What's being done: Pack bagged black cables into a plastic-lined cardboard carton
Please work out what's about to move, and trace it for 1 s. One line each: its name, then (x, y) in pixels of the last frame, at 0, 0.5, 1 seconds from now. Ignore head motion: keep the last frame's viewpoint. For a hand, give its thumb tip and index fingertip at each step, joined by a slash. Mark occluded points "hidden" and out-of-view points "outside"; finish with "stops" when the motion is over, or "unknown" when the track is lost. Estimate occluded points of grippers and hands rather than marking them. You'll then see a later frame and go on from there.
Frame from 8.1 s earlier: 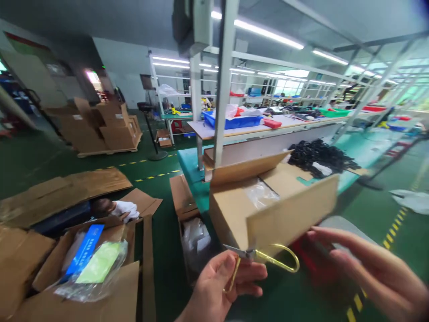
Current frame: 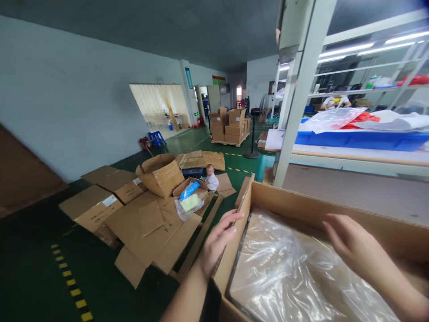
large cardboard carton: (315, 250) (316, 249) (345, 260)
right hand: (325, 225)/(323, 220) (330, 219)/(326, 215) (343, 210)/(363, 232)

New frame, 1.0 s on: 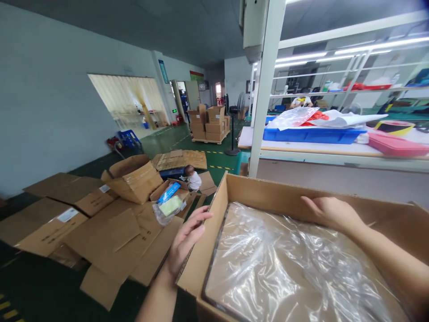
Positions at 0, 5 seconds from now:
clear plastic liner: (295, 268) (288, 233)
left hand: (204, 226)/(212, 218) (233, 183)/(232, 183)
right hand: (302, 200)/(317, 218) (309, 191)/(312, 189)

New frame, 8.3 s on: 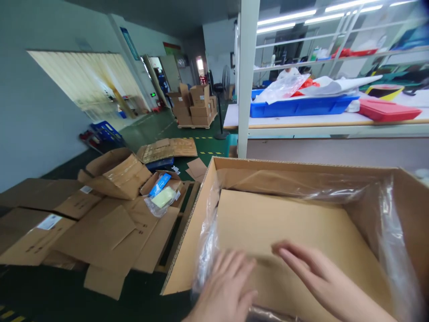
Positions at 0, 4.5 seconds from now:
clear plastic liner: (302, 224) (298, 232)
left hand: (249, 296)/(250, 267) (202, 274)/(215, 262)
right hand: (286, 258)/(275, 254) (234, 194)/(232, 186)

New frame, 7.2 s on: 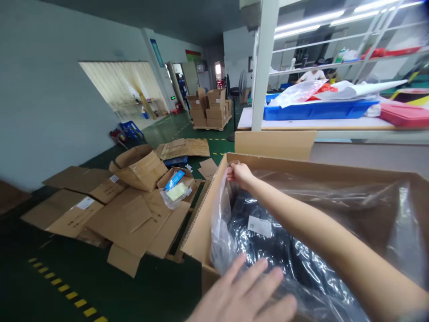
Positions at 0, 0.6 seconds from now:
clear plastic liner: (305, 241) (304, 258)
right hand: (227, 162)/(225, 167) (234, 200)/(233, 202)

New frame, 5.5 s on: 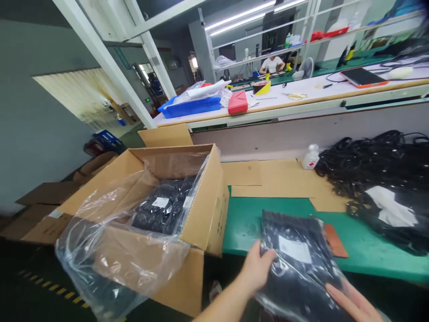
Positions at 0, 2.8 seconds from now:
left hand: (274, 249)/(275, 241) (155, 199)/(155, 210)

